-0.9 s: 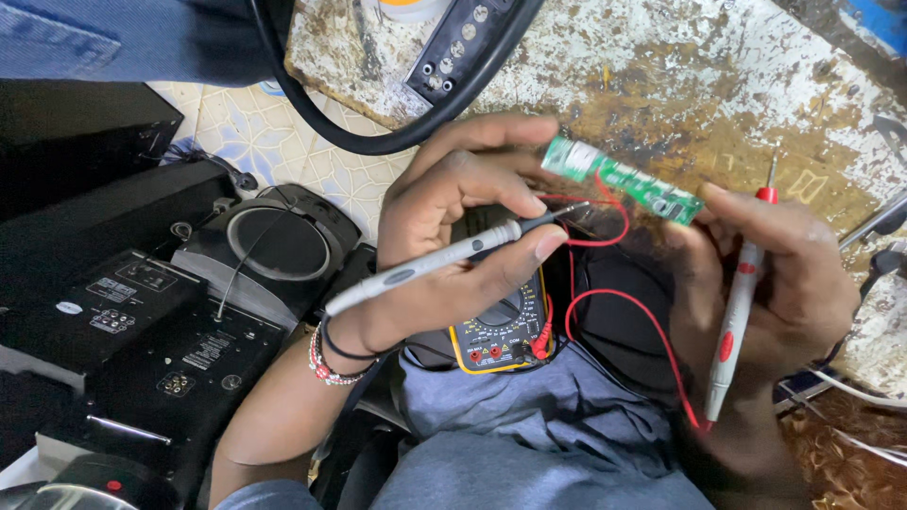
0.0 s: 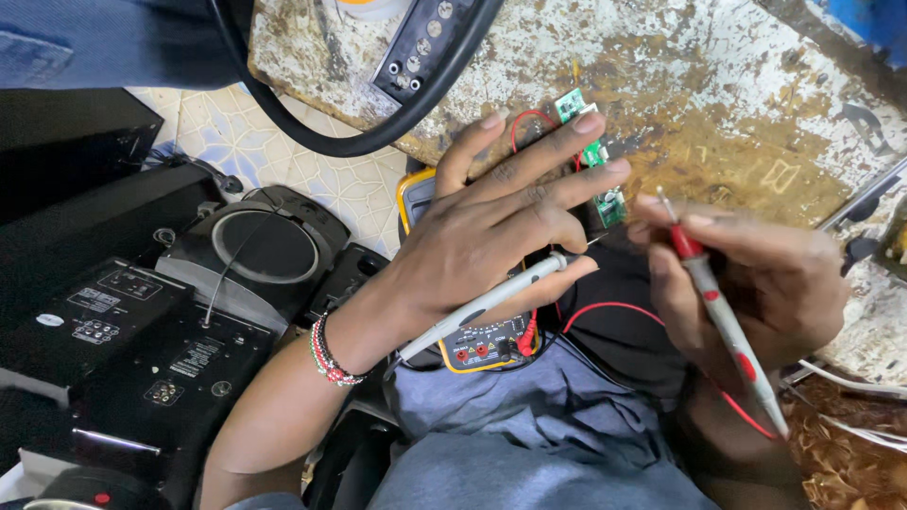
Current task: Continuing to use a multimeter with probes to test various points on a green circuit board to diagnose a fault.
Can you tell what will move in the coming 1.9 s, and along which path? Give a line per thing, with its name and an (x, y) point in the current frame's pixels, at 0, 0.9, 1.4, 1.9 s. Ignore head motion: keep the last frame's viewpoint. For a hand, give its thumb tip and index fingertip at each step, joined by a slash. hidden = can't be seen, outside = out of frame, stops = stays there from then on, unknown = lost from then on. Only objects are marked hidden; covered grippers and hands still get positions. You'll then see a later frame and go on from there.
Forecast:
grey and red multimeter probe: (719, 312) (716, 337) stops
right hand: (667, 247)/(691, 215) (628, 267)/(627, 270) (621, 262)/(620, 258) (620, 261)/(617, 262)

